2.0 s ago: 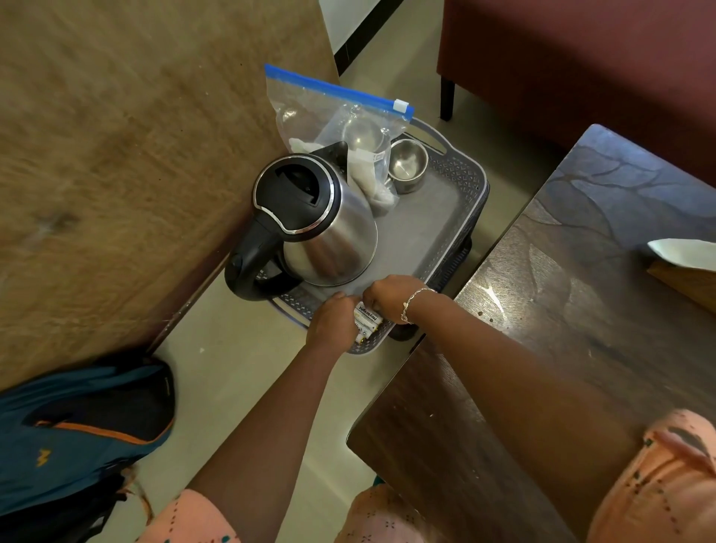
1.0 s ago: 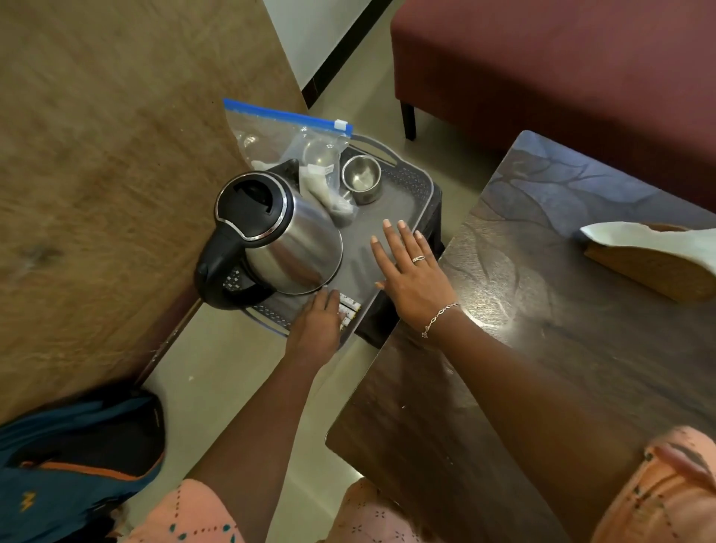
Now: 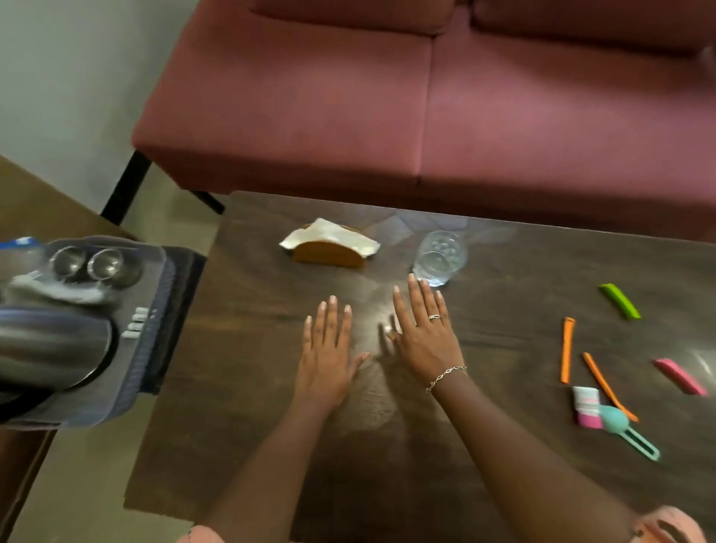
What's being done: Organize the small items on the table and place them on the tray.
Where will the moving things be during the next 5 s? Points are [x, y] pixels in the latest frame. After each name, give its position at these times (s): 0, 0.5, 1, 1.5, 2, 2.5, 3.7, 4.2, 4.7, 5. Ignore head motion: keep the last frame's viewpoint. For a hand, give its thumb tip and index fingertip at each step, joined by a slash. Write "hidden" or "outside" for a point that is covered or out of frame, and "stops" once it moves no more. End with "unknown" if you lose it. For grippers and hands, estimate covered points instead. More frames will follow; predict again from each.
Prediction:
small white bottle with pink cap: [587, 406] [587, 406] [587, 406] [579, 430] [515, 377] [341, 356] [97, 351] [115, 336] [132, 316] [138, 305]
mint green plastic scoop: [624, 429] [624, 429] [616, 423] [605, 428] [587, 379] [422, 333] [119, 299] stops
left hand: [364, 349]/[340, 313] [513, 372]/[490, 330] [576, 405]/[579, 398] [558, 414]/[564, 411] [511, 396]/[509, 371] [347, 372]/[335, 351] [101, 354]/[94, 346] [110, 338]/[109, 332] [124, 318]/[124, 310] [132, 313]/[131, 303]
right hand: [394, 327]/[403, 291] [553, 366]/[575, 334] [643, 437]/[652, 428] [621, 448]/[633, 442] [590, 399]/[606, 397] [435, 350]/[436, 340] [137, 295]/[129, 297] [141, 308]/[146, 300] [136, 277]/[131, 274] [162, 265]/[155, 254]

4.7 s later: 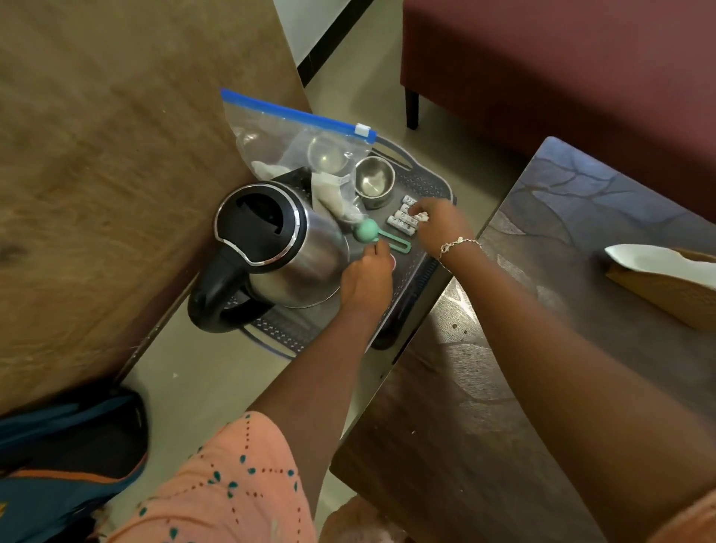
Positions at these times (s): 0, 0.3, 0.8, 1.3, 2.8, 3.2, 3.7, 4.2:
orange bag clip: outside outside outside outside outside outside [537, 343] [364, 272]
orange bag clip: outside outside outside outside outside outside [655, 405] [505, 338]
left hand: [385, 261]/[380, 247] [393, 257]/[391, 241] [461, 330]/[453, 292] outside outside outside [517, 367]/[513, 358] [350, 298]/[345, 293]
right hand: [430, 221]/[412, 209] [478, 225]/[466, 202] [562, 325]/[580, 281] outside outside outside [712, 420]/[707, 412] [554, 344]/[551, 338]

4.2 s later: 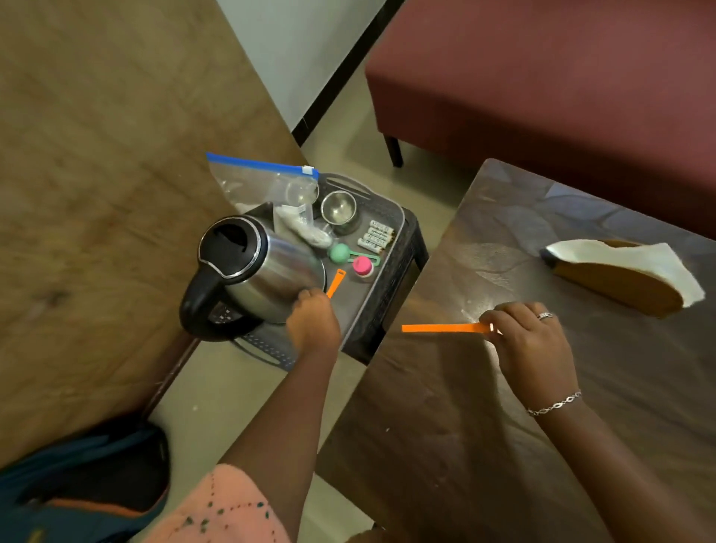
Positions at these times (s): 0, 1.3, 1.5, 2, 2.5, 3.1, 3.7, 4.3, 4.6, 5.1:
orange bag clip: [335, 286] [344, 291] [334, 296] [329, 304] [330, 301] [335, 299] [343, 296] [328, 311] [336, 295] [338, 294]
orange bag clip: [447, 328] [357, 267] [339, 263] [313, 293] [314, 295] [320, 291] [326, 290] [321, 297] [325, 291] [333, 292]
left hand: [321, 308]/[319, 305] [325, 303]/[328, 303] [320, 312]/[318, 318] [306, 329]/[298, 321] [308, 327]/[304, 320] [319, 318]/[316, 313] [318, 315]/[319, 316] [314, 330]/[309, 328] [323, 329]/[325, 324] [316, 319]/[307, 315]
right hand: [489, 329]/[487, 325] [398, 252]/[399, 251] [377, 248]/[375, 247] [359, 293]/[347, 288] [349, 261]/[339, 258] [352, 281]/[348, 274] [360, 260]/[350, 259] [339, 295]/[333, 295] [337, 298]/[330, 296] [338, 297]/[340, 275]

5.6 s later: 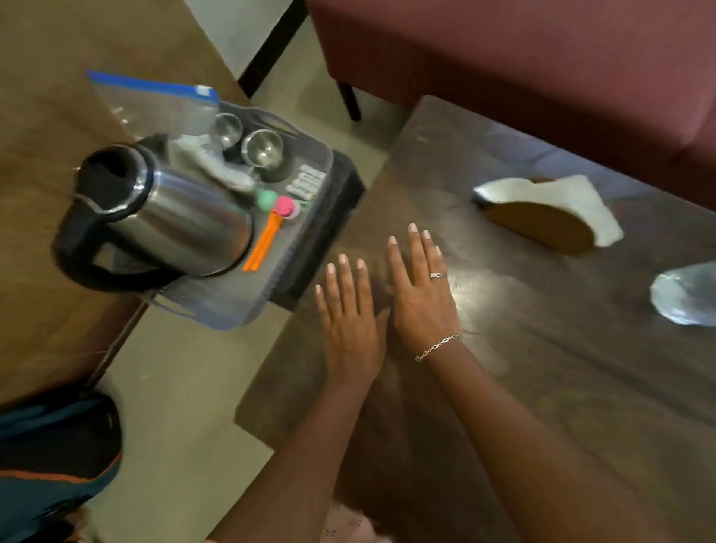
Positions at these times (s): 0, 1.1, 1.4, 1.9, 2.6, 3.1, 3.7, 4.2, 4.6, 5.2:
lime green bag clip: hidden outside outside outside [637, 368] [334, 265] [229, 251] [240, 232] [221, 227] [221, 227]
pink bag clip: hidden outside outside outside outside [418, 277] [251, 236] stops
left hand: [393, 309]/[362, 268] outside outside outside [576, 351]/[578, 340] [326, 266]/[332, 256] [231, 265]/[246, 259] [260, 250]/[268, 250] [247, 264]/[258, 254] [271, 272]/[255, 263]
right hand: [405, 295]/[408, 248] outside outside outside [704, 390]/[712, 380] [445, 266]/[439, 262] [290, 219]/[282, 215] [290, 223]/[284, 221] [300, 217]/[295, 215] [292, 220]/[283, 220]

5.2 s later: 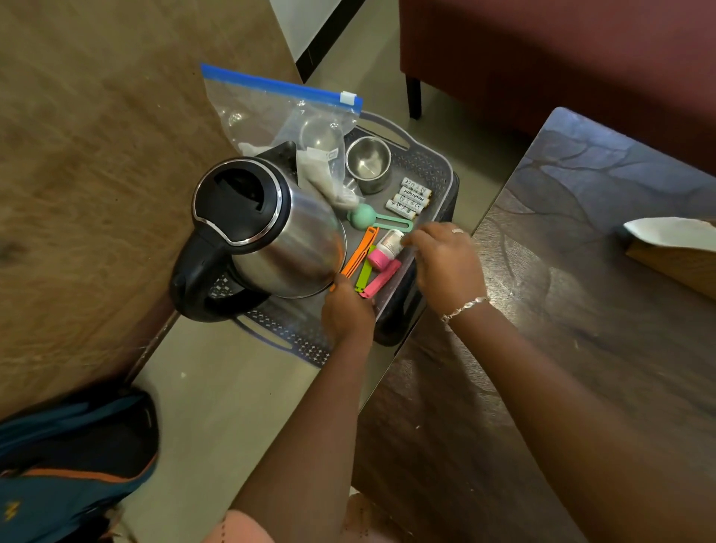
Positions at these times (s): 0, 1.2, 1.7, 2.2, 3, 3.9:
small white bottle with pink cap: [386, 250] [394, 236] stops
left hand: [370, 299]/[350, 286] [374, 274]/[360, 262] [346, 308]/[343, 306] [362, 317]/[332, 299] [414, 284]/[365, 243] [390, 278]/[359, 250]
right hand: [418, 250]/[403, 247] [394, 238]/[395, 221] [393, 242]/[391, 214] [435, 281]/[442, 218] [444, 290]/[457, 229] [428, 275]/[443, 219]

